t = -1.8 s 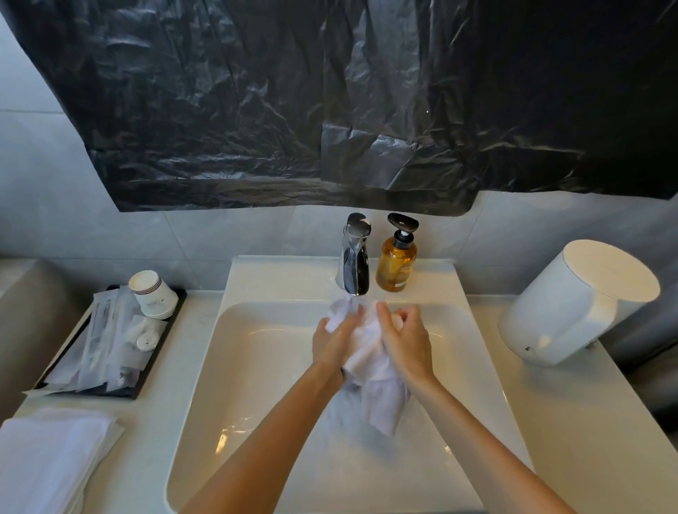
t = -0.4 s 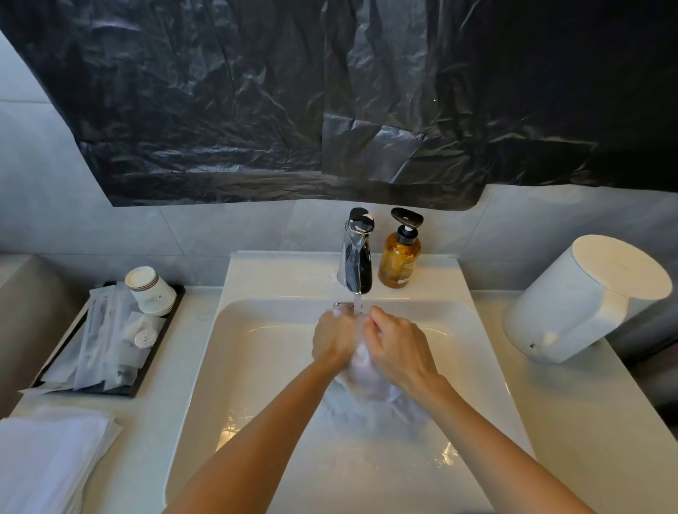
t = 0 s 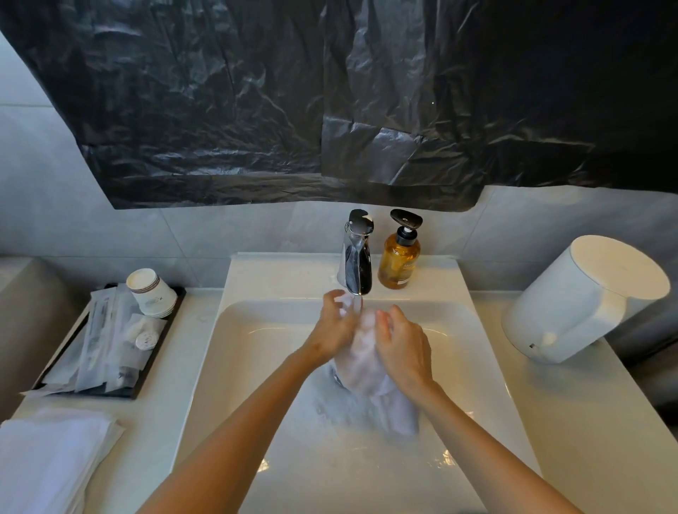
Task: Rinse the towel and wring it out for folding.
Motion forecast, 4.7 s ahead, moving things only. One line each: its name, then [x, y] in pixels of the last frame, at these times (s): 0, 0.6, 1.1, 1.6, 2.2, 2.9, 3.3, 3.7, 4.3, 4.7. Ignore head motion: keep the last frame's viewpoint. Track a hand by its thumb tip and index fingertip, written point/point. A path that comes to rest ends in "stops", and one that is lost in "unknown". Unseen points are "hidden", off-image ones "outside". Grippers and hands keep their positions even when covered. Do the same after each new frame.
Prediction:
wet white towel: [368, 368] [365, 338] [364, 346] [370, 358] [365, 371] [378, 320] [374, 320] [380, 319] [370, 338] [361, 344]
left hand: [359, 295]/[348, 292] [355, 303]/[358, 304] [370, 291]/[361, 308] [368, 292]/[369, 300] [355, 294]/[365, 310] [358, 297]/[360, 303] [346, 291]/[353, 312] [348, 294]/[337, 296] [344, 305]/[341, 324] [359, 317]/[353, 310]
right hand: [380, 310]/[384, 327] [385, 306]/[385, 314] [392, 306]/[390, 313] [393, 307]/[392, 315] [384, 304]/[386, 312] [411, 315]/[407, 319] [406, 308]/[407, 316] [408, 294]/[422, 305] [384, 323]/[403, 314] [376, 319]/[395, 307]

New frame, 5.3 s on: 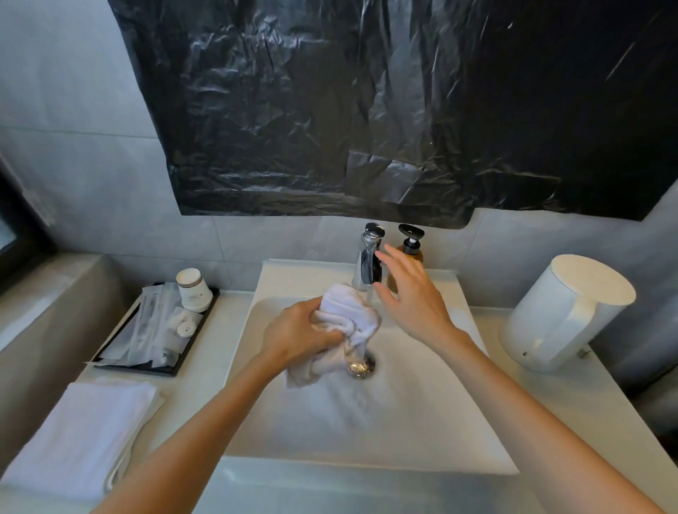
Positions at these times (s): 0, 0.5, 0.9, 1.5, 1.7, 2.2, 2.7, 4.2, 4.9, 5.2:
wet white towel: [341, 326] [295, 331] [276, 382] [259, 423] [252, 426] [247, 425] [222, 327] [194, 361] [190, 308] [204, 320]
left hand: [343, 333]/[327, 326] [296, 328]/[284, 323] [275, 389]/[270, 359] [240, 415]/[223, 375] [230, 420]/[221, 385] [221, 421]/[206, 387] [218, 384]/[199, 332] [162, 221]/[134, 162] [146, 244]/[153, 258] [90, 150]/[105, 161]
right hand: [375, 279]/[377, 250] [364, 280]/[361, 249] [279, 368]/[288, 343] [296, 399]/[290, 388] [283, 405]/[283, 384] [265, 378]/[258, 381] [192, 205]/[208, 200] [202, 245]/[209, 254] [217, 102]/[198, 103] [215, 180]/[227, 162]

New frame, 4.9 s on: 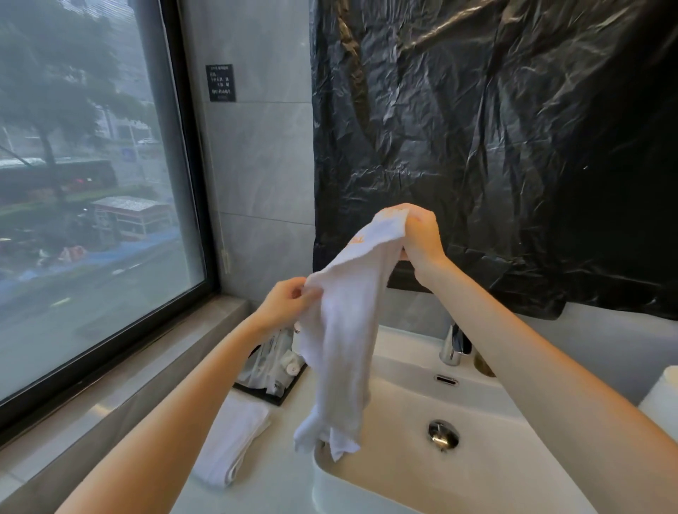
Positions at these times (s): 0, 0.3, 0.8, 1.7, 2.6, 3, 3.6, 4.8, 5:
wet white towel: [344, 329] [347, 342] [357, 335] [357, 367] [380, 367] [379, 396] [366, 412] [372, 425] [376, 422]
left hand: [326, 286]/[321, 296] [314, 232]/[320, 238] [328, 219]/[339, 217] [378, 322]/[382, 278] [421, 356]/[415, 317] [424, 388]/[427, 363] [429, 417]/[439, 390] [442, 444]/[452, 414] [451, 452]/[462, 423]
right hand: [387, 214]/[382, 215] [370, 254]/[375, 244] [362, 265]/[357, 263] [420, 352]/[437, 361] [416, 317]/[412, 304] [444, 374]/[406, 322] [445, 438]/[440, 434] [459, 463]/[450, 458] [469, 476]/[466, 478]

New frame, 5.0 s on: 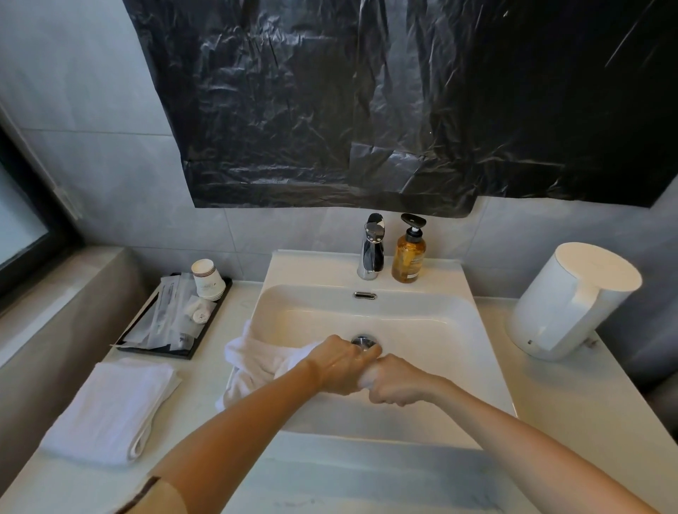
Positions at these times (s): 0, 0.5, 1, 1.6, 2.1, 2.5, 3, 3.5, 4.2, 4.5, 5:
wet white towel: [286, 362] [322, 359] [288, 382] [281, 375] [327, 362] [318, 313] [368, 316] [428, 264] [430, 303] [413, 287] [400, 331]
left hand: [366, 372]/[377, 341] [356, 381]/[338, 321] [343, 358]/[338, 353] [344, 372]/[359, 338] [348, 381]/[351, 321] [292, 329]/[295, 314] [363, 257]/[385, 231] [404, 243]/[424, 219] [385, 286]/[413, 265] [347, 278]/[356, 256] [383, 289]/[385, 268]
right hand: [383, 391]/[380, 393] [363, 376]/[361, 362] [366, 341]/[341, 309] [355, 395]/[361, 380] [360, 381]/[360, 365] [367, 317]/[372, 295] [406, 353]/[404, 309] [453, 284]/[464, 273] [492, 324]/[487, 313] [478, 298]/[479, 285] [408, 381]/[428, 328]

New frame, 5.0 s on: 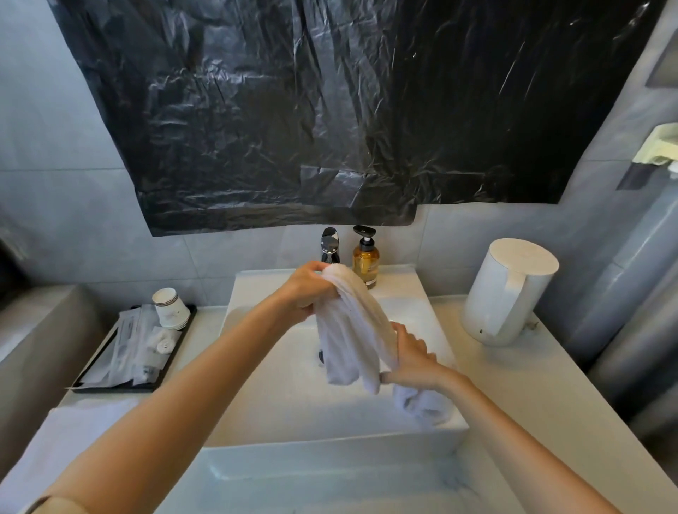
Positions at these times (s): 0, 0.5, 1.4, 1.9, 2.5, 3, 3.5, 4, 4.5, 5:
wet white towel: [358, 331] [366, 345] [375, 378] [397, 371] [388, 385] [400, 383] [397, 380] [379, 367] [387, 365] [399, 389]
left hand: [338, 293]/[338, 274] [347, 294]/[354, 279] [326, 351]/[346, 326] [335, 376]/[338, 377] [334, 356]/[357, 334] [322, 376]/[331, 363] [325, 384]/[326, 371] [318, 349]/[334, 317] [348, 340]/[359, 323] [333, 367]/[337, 359]
right hand: [370, 376]/[385, 327] [343, 321]/[355, 309] [332, 373]/[330, 361] [356, 364]/[350, 350] [348, 387]/[354, 385] [352, 385]/[348, 367] [345, 375]/[345, 347] [365, 371]/[370, 367] [352, 370]/[354, 361] [358, 362]/[356, 336]

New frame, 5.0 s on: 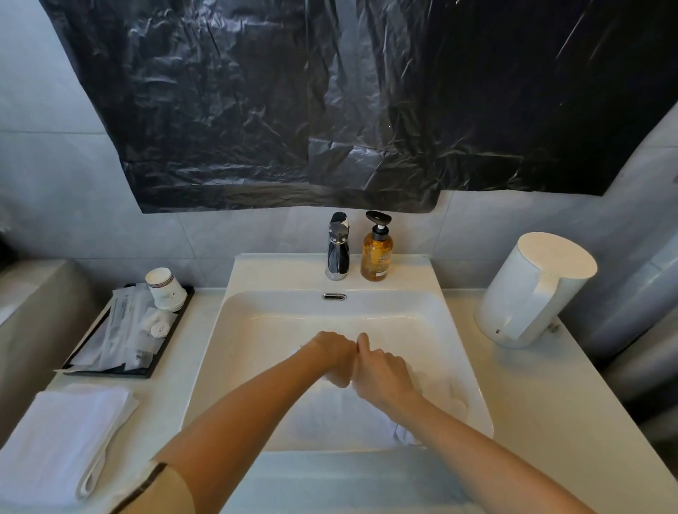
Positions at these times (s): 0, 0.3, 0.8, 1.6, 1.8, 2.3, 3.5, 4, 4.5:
wet white towel: [408, 397] [391, 399] [392, 375] [381, 412] [374, 403] [377, 318] [448, 271] [466, 195] [426, 271]
left hand: [337, 369]/[341, 359] [339, 357]/[340, 341] [332, 353]/[371, 316] [345, 372]/[347, 364] [341, 372]/[343, 364] [353, 332]/[346, 319] [364, 288]/[349, 244] [463, 127]/[460, 102] [453, 181]/[469, 172]
right hand: [364, 365]/[363, 336] [339, 371]/[362, 350] [372, 376]/[360, 362] [365, 366]/[364, 340] [360, 365]/[357, 335] [394, 322]/[398, 325] [470, 199]/[482, 182] [555, 19]/outside [388, 276]/[411, 202]

